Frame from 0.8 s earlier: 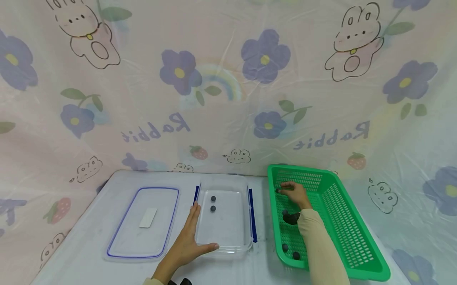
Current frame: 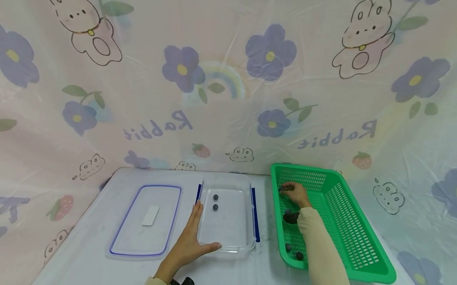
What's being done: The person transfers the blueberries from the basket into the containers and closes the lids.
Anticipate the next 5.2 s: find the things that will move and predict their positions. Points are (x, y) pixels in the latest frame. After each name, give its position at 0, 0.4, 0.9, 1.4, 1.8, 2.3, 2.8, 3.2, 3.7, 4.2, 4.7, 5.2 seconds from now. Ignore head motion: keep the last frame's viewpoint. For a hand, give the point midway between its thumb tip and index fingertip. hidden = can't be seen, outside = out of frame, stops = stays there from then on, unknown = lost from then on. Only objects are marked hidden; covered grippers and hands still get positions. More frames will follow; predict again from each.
dark blueberry: (281, 189) (281, 189) (282, 188) (286, 187) (289, 186) (292, 182) (290, 181) (282, 181) (259, 185) (239, 185) (223, 179) (220, 179)
right hand: (284, 191) (285, 191) (286, 190) (290, 189) (292, 186) (296, 182) (295, 182) (286, 183) (262, 187) (241, 187) (225, 181) (221, 180)

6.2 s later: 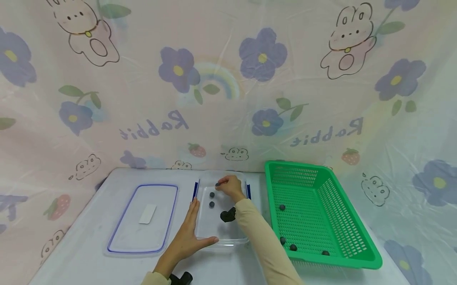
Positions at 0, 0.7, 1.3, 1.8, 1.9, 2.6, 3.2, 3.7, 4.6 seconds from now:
dark blueberry: (217, 185) (217, 194) stops
right hand: (218, 187) (218, 197) (218, 198) (220, 195) (220, 195) (218, 187) (220, 187) (229, 189) (260, 187)

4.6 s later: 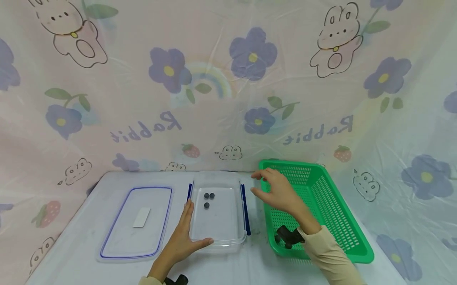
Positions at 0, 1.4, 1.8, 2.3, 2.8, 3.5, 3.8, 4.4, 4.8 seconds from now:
dark blueberry: (277, 206) (277, 206) (277, 206) (277, 206) (276, 205) (276, 205) (276, 204) (277, 197) (279, 194)
right hand: (254, 186) (278, 190) (278, 195) (279, 202) (279, 206) (279, 208) (278, 206) (279, 199) (282, 196)

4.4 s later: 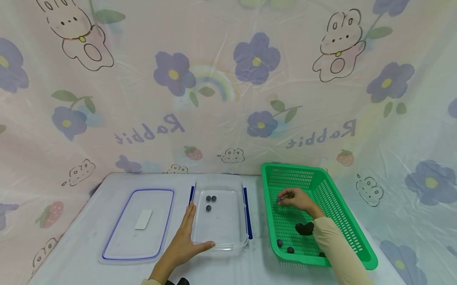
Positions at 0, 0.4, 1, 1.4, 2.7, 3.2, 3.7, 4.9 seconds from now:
dark blueberry: (279, 200) (281, 197) (282, 196) (280, 195) (251, 193) (230, 192) (218, 190) (212, 195)
right hand: (282, 202) (284, 199) (284, 198) (284, 198) (253, 194) (232, 195) (219, 192) (213, 198)

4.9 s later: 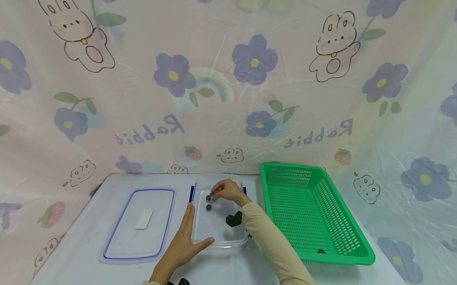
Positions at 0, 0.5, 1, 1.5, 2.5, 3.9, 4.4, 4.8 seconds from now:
dark blueberry: (212, 194) (213, 200) (214, 205) stops
right hand: (213, 197) (215, 202) (217, 205) (217, 206) (214, 202) (235, 194) (263, 193) (277, 202)

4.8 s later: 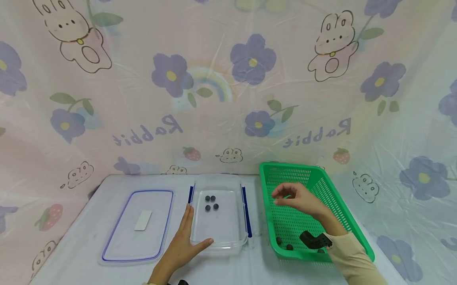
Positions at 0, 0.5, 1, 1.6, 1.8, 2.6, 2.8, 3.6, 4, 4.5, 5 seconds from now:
dark blueberry: (278, 240) (278, 240) (278, 240) (278, 240) (278, 240) (279, 240) (279, 240) (278, 235) (281, 230) (283, 218) (289, 207)
right hand: (277, 202) (277, 212) (281, 223) (283, 235) (283, 239) (282, 242) (283, 244) (282, 239) (284, 233) (286, 222) (291, 210)

